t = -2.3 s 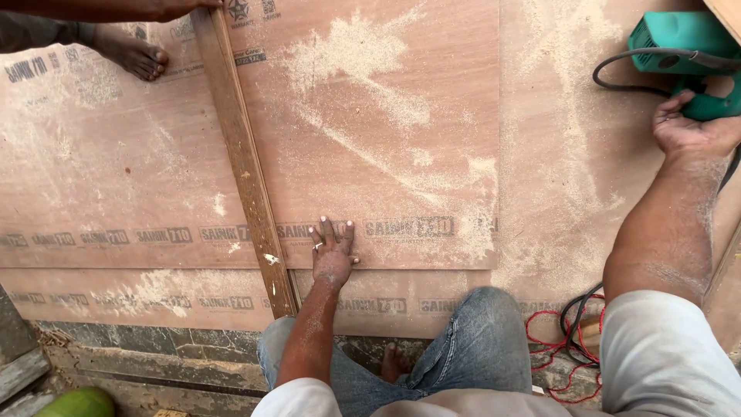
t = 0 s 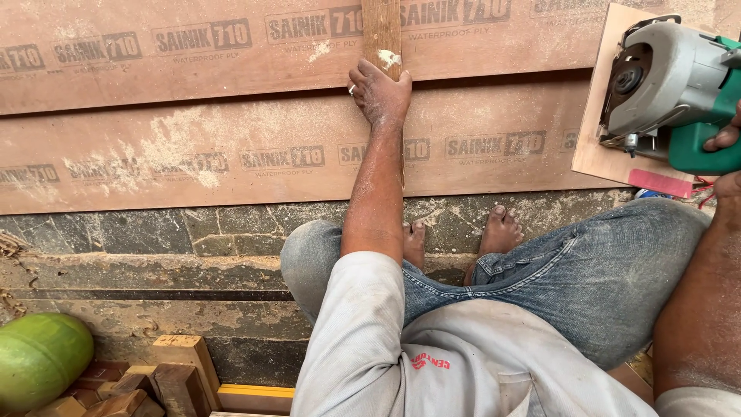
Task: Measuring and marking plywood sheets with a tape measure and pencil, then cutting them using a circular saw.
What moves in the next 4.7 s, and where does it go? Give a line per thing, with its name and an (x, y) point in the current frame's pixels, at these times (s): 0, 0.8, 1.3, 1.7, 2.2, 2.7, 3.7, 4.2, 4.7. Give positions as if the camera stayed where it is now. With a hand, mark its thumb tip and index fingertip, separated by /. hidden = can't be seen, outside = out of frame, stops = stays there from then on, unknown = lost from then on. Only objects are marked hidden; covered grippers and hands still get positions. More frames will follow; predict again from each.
green circular saw with plywood base: (671, 98) (675, 108) (550, 102) (467, 113) (460, 118) (463, 115) (460, 48) outside outside
dark wooden straightedge plank: (382, 41) (380, 34) (392, 114) outside stops
left hand: (403, 78)/(359, 62) (404, 78)/(370, 46) (374, 54)/(390, 5) (378, 67)/outside (382, 84)/(375, 49) (385, 84)/(375, 39) (383, 76)/outside (381, 85)/outside (380, 84)/outside
right hand: outside/(730, 126) (706, 105)/(731, 79) (546, 127)/(575, 107) (450, 155)/(475, 131) (436, 153)/(456, 144) (441, 150)/(458, 146) (442, 84)/(456, 80) (440, 20)/(455, 16) outside

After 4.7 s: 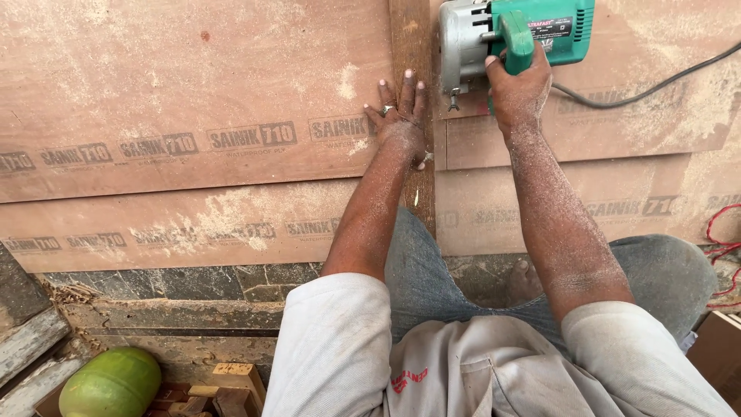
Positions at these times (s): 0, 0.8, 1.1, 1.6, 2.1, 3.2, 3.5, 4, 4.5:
green circular saw with plywood base: (509, 41) outside outside outside outside outside outside outside outside
left hand: (425, 167)/(418, 82) (423, 161)/(416, 88) (424, 137)/(418, 55) outside outside outside (391, 107)/(381, 62) (250, 212)/(213, 198) (426, 130)/(395, 122)
right hand: (491, 58)/(507, 53) outside outside outside outside outside outside outside outside

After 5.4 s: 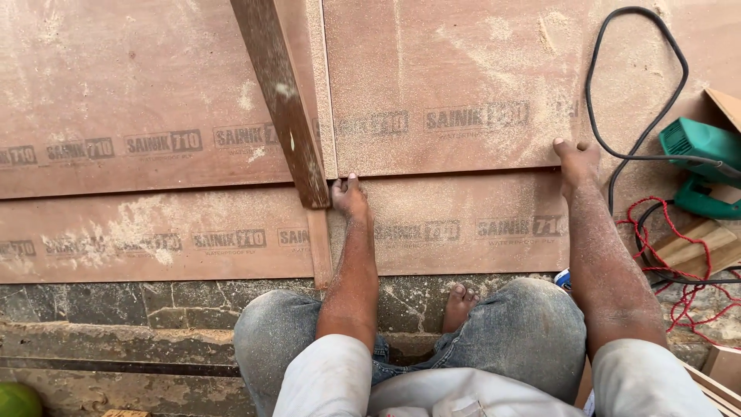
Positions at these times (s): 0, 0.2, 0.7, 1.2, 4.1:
smaller plywood panel: (452, 87) (471, 88) (522, 77) (431, 86) outside
left hand: (354, 175)/(342, 176) (356, 176)/(350, 175) (444, 203)/(446, 206) (406, 142)/(410, 143) outside
right hand: (557, 143)/(579, 142) (594, 134)/(600, 136) (643, 170)/(715, 160) (496, 171)/(548, 154) outside

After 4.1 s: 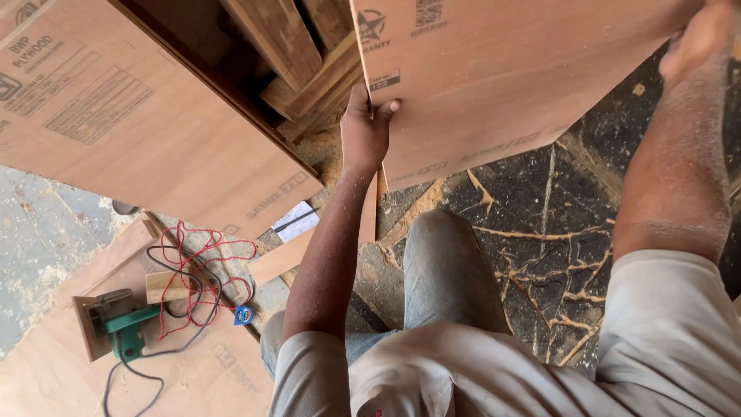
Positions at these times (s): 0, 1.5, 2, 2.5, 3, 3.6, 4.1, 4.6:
left hand: (398, 102)/(382, 94) outside outside outside outside outside outside outside

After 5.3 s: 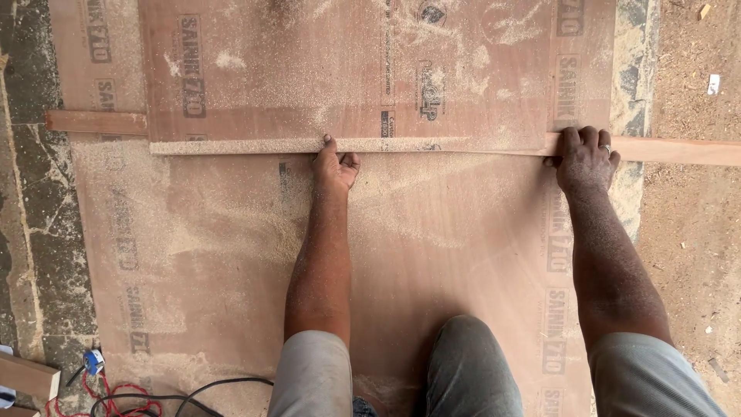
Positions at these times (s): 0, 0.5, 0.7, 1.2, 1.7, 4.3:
large plywood sheet: (347, 72) (353, 86) (353, 85) (348, 80) (341, 62) hidden
long light wooden strip: (619, 148) (617, 148) (620, 146) (626, 152) (569, 265) (370, 270)
left hand: (331, 135)/(338, 141) (334, 136)/(342, 142) (338, 137)/(344, 141) (331, 138)/(339, 142) (321, 204)/(326, 203) (200, 411)/(234, 359)
right hand: (544, 163)/(569, 133) (547, 163)/(572, 133) (548, 162)/(572, 132) (551, 165)/(574, 139) (552, 284)/(572, 267) (363, 333)/(392, 289)

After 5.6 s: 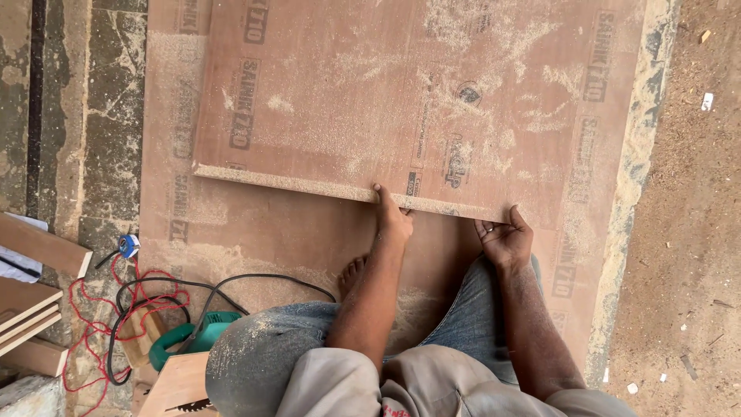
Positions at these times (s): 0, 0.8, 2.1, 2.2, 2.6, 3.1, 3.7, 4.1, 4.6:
large plywood sheet: (388, 98) (393, 103) (403, 105) stops
blue tape measure: (127, 246) (127, 246) hidden hidden hidden hidden (123, 228) (330, 259) hidden
left hand: (377, 188)/(386, 196) (404, 246)/(371, 231) (200, 300)/(187, 300) (210, 322)/(200, 322) (208, 287)/(203, 287) (147, 244)/(145, 249) (128, 208)/(140, 210) (323, 225)/(348, 228) (378, 257)/(369, 231)
right hand: (518, 204)/(497, 198) (541, 205)/(544, 212) (498, 225)/(503, 208) (490, 225)/(492, 208) (419, 197)/(417, 183) (350, 218)/(349, 206) (347, 244)/(334, 234) (347, 254)/(348, 244) (375, 284)/(371, 273)

